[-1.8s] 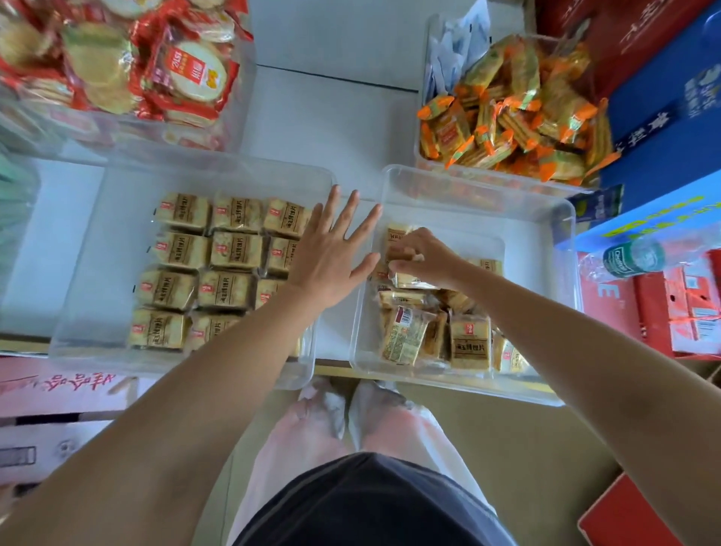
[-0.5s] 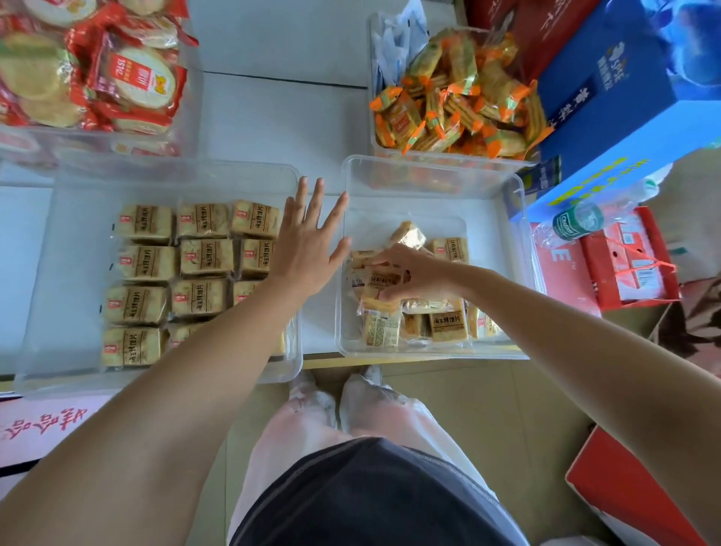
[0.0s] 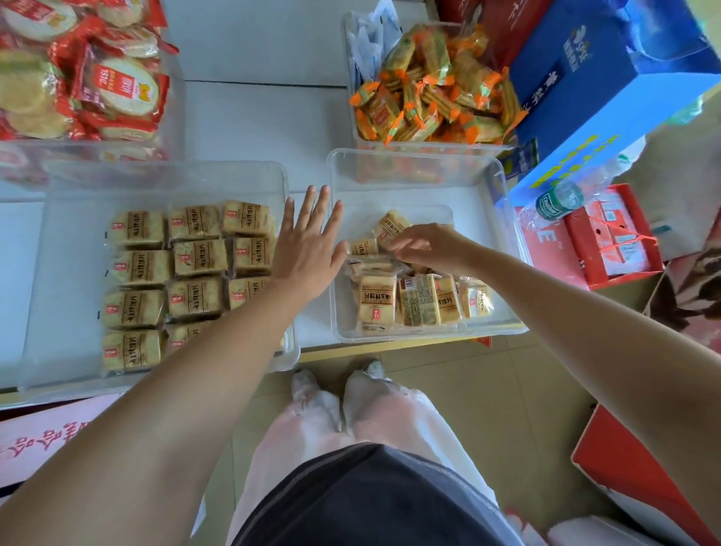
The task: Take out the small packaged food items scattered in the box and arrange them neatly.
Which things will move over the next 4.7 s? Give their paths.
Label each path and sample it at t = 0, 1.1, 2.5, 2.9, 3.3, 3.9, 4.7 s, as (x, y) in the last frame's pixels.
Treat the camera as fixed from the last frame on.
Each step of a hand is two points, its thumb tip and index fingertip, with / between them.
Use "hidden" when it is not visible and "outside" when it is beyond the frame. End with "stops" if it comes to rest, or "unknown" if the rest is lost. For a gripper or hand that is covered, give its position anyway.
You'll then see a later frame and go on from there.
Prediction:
tan wrapped cracker packet: (392, 227) (391, 201) (354, 207) hidden hidden hidden hidden
tan wrapped cracker packet: hidden (415, 245) (389, 205) (364, 213) (357, 207) (363, 209) (363, 209)
tan wrapped cracker packet: (439, 231) (439, 231) (439, 231) (439, 231) (439, 231) (427, 236) (410, 220)
left hand: (344, 237)/(338, 198) (341, 204)/(330, 173) (341, 203)/(333, 172) (337, 204)/(331, 173) (337, 204)/(331, 172) (354, 199)/(342, 164) (359, 195)/(343, 165)
right hand: (398, 253)/(387, 247) (395, 203)/(401, 193) (397, 221)/(394, 190) (372, 231)/(377, 200) (366, 224)/(375, 198) (420, 249)/(424, 222) (415, 235)/(424, 214)

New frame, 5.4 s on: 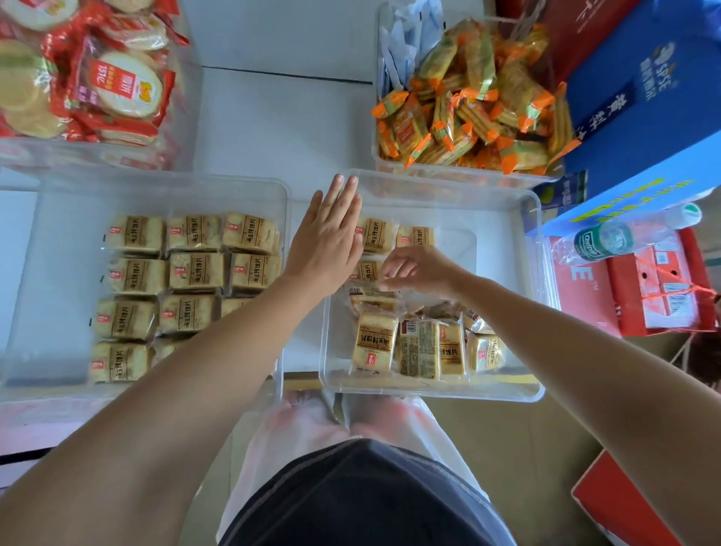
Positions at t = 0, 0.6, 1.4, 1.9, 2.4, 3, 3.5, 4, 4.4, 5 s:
tan wrapped cracker packet: (374, 298) (423, 245) (418, 237) stops
tan wrapped cracker packet: (375, 341) (375, 341) (375, 341) (374, 345) (391, 306) (469, 243) (467, 237) (460, 243) stops
left hand: (357, 227)/(355, 190) (368, 234)/(367, 203) (368, 236)/(369, 205) (354, 273)/(351, 230) (358, 273)/(357, 235) (406, 262)/(427, 228) (406, 265)/(422, 225) (412, 261)/(422, 221) stops
right hand: (383, 286)/(384, 275) (448, 230)/(440, 242) (428, 244)/(438, 215) (371, 328)/(377, 322) (401, 290)/(393, 284) (486, 231)/(503, 241) (474, 251)/(489, 237) (444, 252)/(455, 239) (447, 257)/(453, 233) (452, 260)/(453, 242)

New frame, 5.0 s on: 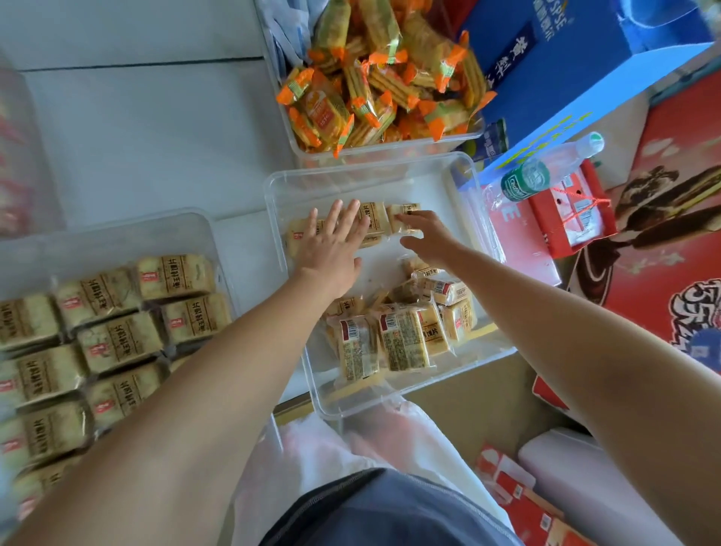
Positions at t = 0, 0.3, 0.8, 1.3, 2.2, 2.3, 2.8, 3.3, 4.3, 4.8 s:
tan wrapped cracker packet: (356, 347) (356, 347) (343, 297) (386, 233) (424, 220) (423, 219) (407, 216) stops
tan wrapped cracker packet: (402, 340) (402, 340) (402, 340) (402, 340) (402, 340) (402, 340) (402, 340) (402, 340) (376, 276) (369, 268)
left hand: (362, 250)/(365, 209) (341, 244)/(341, 212) (322, 273)/(315, 237) (390, 256)/(378, 238) (386, 254)/(390, 212) (384, 262)/(394, 216) (370, 252)/(372, 209) (345, 240)/(352, 213) (377, 288)/(348, 259) (325, 284)/(316, 241)
right hand: (402, 238)/(397, 218) (374, 265)/(367, 258) (365, 291)/(375, 280) (419, 215)/(403, 227) (437, 237)/(440, 206) (445, 231)/(438, 204) (417, 236)/(409, 219) (374, 265)/(374, 261) (397, 287)/(374, 249) (377, 282)/(372, 239)

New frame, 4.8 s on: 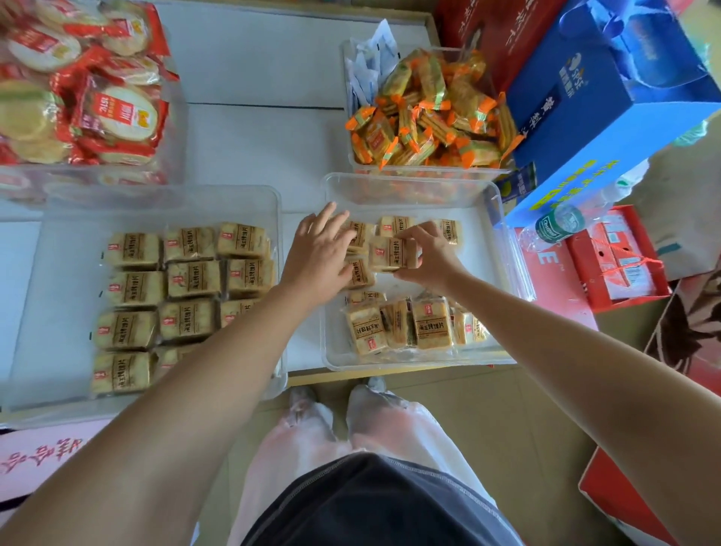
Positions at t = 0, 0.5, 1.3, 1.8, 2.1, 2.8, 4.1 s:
tan wrapped cracker packet: (390, 253) (356, 265) stops
tan wrapped cracker packet: (431, 322) (431, 322) (431, 322) (417, 313) (406, 307) (384, 265) (392, 259)
tan wrapped cracker packet: (456, 294) (456, 294) (456, 293) (454, 287) (442, 284) (413, 264) (411, 254)
left hand: (352, 261)/(352, 227) (340, 258)/(340, 220) (425, 318)/(416, 297) (413, 293)/(402, 282) (401, 284)/(393, 290) (365, 253)/(356, 250) (395, 268)/(387, 227)
right hand: (397, 275)/(399, 239) (360, 287)/(365, 252) (457, 319)/(443, 279) (441, 285)/(449, 269) (442, 302)/(441, 267) (412, 275)/(413, 242) (415, 274)/(417, 244)

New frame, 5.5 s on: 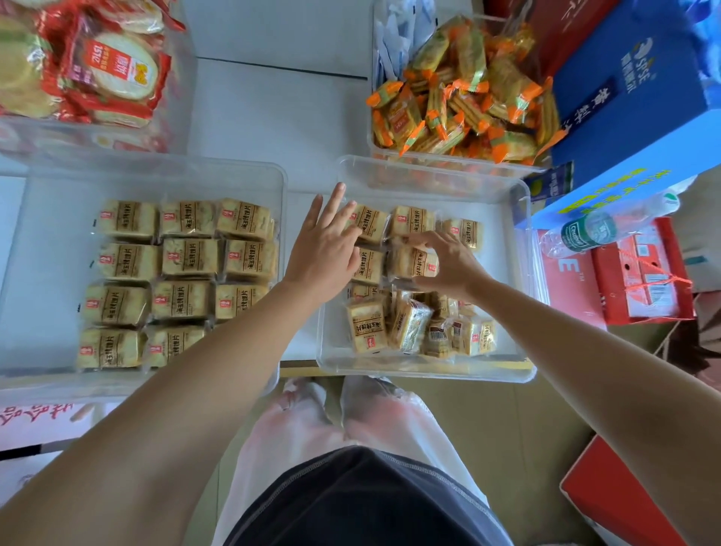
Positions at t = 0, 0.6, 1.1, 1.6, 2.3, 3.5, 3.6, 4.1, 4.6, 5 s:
tan wrapped cracker packet: (413, 261) (408, 259) (416, 220) (416, 231) (420, 260) (403, 265) (403, 265) hidden hidden hidden
tan wrapped cracker packet: (410, 324) (410, 324) (410, 324) (410, 324) (410, 324) (410, 305) (414, 278) (423, 266) (423, 267) (410, 249)
left hand: (355, 242)/(352, 236) (355, 245)/(352, 239) (433, 252)/(414, 237) (422, 262)/(407, 249) (384, 253)/(382, 234) (370, 278)/(368, 256) (388, 281)/(387, 256) (420, 292)/(417, 244) (435, 283)/(423, 243) (416, 267)/(402, 243)
right hand: (402, 278)/(410, 234) (410, 276)/(406, 236) (416, 219)/(430, 203) (429, 245)/(440, 230) (417, 278)/(425, 241) (425, 306)/(423, 289) (433, 292)/(436, 271) (443, 282)/(446, 260) (441, 277)/(439, 248) (437, 282)/(451, 270)

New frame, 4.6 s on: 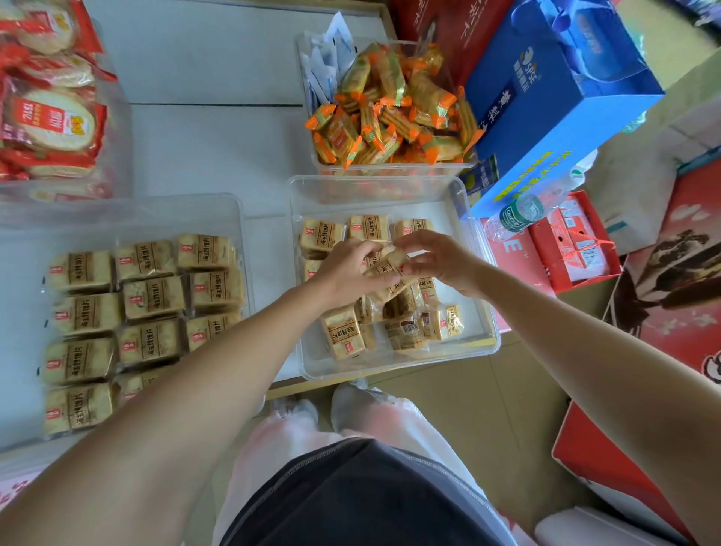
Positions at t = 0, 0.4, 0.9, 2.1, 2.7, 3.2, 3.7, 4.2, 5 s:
tan wrapped cracker packet: (385, 268) (371, 253) (371, 255) (374, 268) (365, 252) (362, 247) (369, 244) (368, 243) (364, 259)
tan wrapped cracker packet: (404, 301) (404, 301) (407, 262) (388, 246) (388, 249) (389, 254) (401, 252) (400, 246) (413, 246)
left hand: (397, 278)/(381, 245) (378, 267)/(362, 248) (382, 272)/(370, 244) (362, 259)/(370, 258) (369, 247)/(361, 243) (372, 263)/(364, 226) (398, 259)/(378, 229) (388, 258)/(375, 231) (378, 291)/(390, 259)
right hand: (402, 272)/(395, 247) (400, 279)/(411, 266) (400, 257)/(409, 247) (397, 274)/(398, 237) (402, 264)/(394, 229) (392, 272)/(397, 238) (391, 275)/(397, 238) (396, 274)/(400, 229) (422, 265)/(420, 233)

